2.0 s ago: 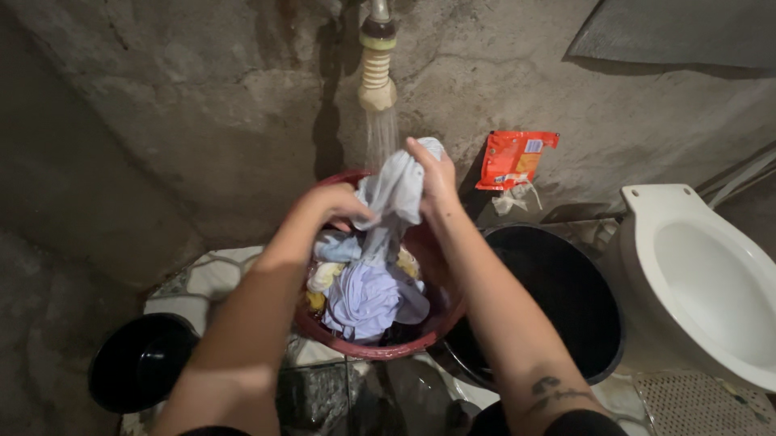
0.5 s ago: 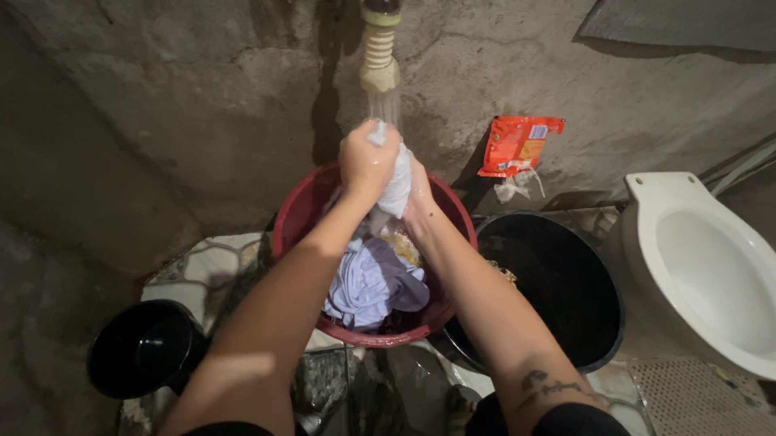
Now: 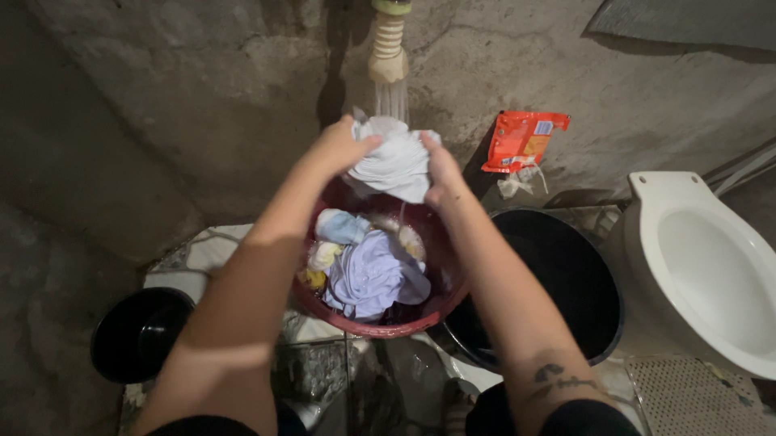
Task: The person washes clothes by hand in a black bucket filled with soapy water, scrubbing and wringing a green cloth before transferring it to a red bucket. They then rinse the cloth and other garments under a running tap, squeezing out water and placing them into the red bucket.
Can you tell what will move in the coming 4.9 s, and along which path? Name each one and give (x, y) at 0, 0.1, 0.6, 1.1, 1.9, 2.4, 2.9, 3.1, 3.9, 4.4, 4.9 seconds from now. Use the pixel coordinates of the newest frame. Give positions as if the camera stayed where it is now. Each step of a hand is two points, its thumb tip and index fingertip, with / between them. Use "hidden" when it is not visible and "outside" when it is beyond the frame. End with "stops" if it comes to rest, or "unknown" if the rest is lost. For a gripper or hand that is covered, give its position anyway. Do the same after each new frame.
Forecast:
light grey cloth: (393, 160) (393, 168) (382, 175) (384, 173) (359, 167) (399, 176) (386, 176) (378, 170) (364, 195) (390, 152) (391, 143)
left hand: (380, 136)/(360, 124) (363, 141)/(352, 151) (394, 111)/(397, 116) (351, 133)/(366, 137) (329, 93)/(342, 96) (381, 118)/(373, 155) (380, 107)/(365, 123) (359, 90)/(361, 93) (319, 135)/(326, 142) (356, 154)/(353, 129) (373, 174)/(366, 144)
right hand: (422, 134)/(397, 142) (431, 131)/(407, 143) (384, 152)/(384, 138) (390, 120)/(388, 121) (363, 166)/(381, 151) (431, 93)/(417, 124) (398, 125)/(393, 130) (392, 153)/(394, 163) (405, 167)/(398, 156) (429, 101)/(418, 104) (424, 110)/(403, 113)

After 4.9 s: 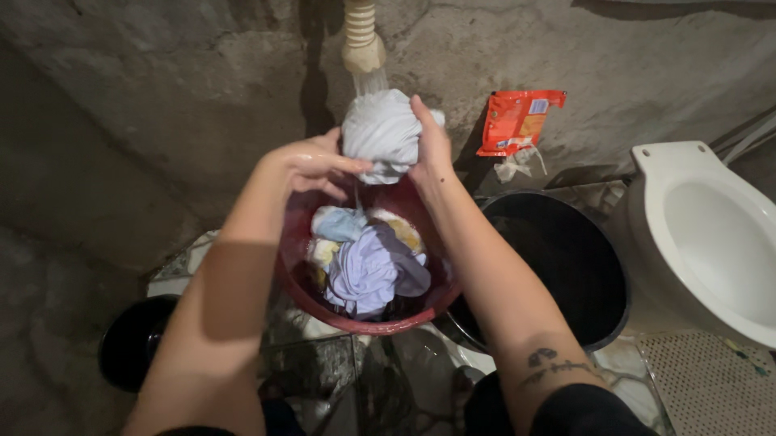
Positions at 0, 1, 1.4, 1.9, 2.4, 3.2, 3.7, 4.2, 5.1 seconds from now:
light grey cloth: (382, 133) (423, 158) (505, 202) (484, 287) stops
lavender shirt: (371, 266) (371, 266) (371, 266) (371, 266) (364, 206) (391, 156) (388, 210) (381, 200) (374, 168)
left hand: (364, 166)/(356, 135) (434, 144)/(418, 136) (483, 184)/(483, 197) (438, 230)/(422, 229) (364, 165)/(366, 163) (376, 107)/(370, 121) (388, 141)/(398, 146) (355, 120)/(374, 150) (341, 108)/(361, 115)
right hand: (413, 97)/(393, 101) (424, 140)/(408, 141) (513, 160)/(520, 165) (467, 191)/(473, 188) (382, 173)/(383, 163) (451, 70)/(438, 83) (388, 124)/(389, 135) (353, 113)/(360, 129) (430, 97)/(400, 91)

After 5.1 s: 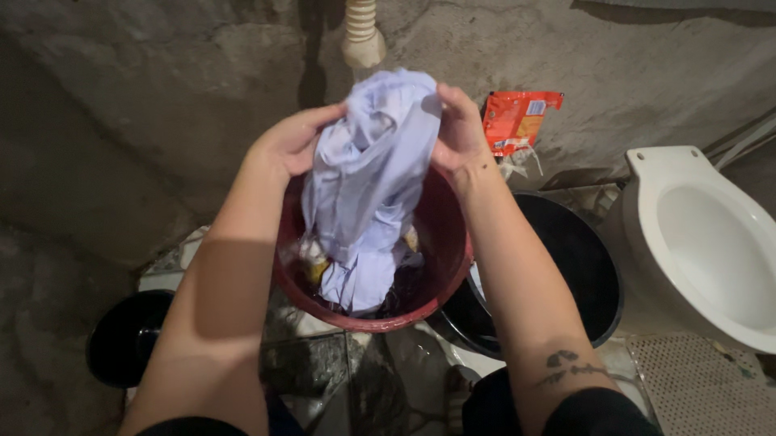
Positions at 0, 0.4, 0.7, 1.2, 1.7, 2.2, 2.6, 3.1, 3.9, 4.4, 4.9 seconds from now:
lavender shirt: (373, 163) (384, 181) (374, 181) (364, 172) (362, 188) (358, 180) (359, 172) (373, 183) (364, 188) (345, 187) (374, 182)
left hand: (343, 103)/(362, 111) (362, 105)/(370, 116) (380, 142)/(386, 152) (316, 99)/(305, 101) (380, 143)/(375, 128) (361, 120)/(355, 107) (344, 85)/(346, 98) (372, 112)/(360, 131) (379, 142)/(368, 150) (346, 91)/(366, 100) (377, 121)/(373, 122)
right hand: (430, 94)/(401, 87) (404, 126)/(403, 90) (403, 109)/(390, 93) (415, 118)/(416, 121) (381, 105)/(379, 100) (384, 142)/(382, 132) (374, 178)/(376, 160) (412, 91)/(397, 93) (429, 85)/(408, 98) (421, 89)/(397, 104) (467, 54)/(453, 57)

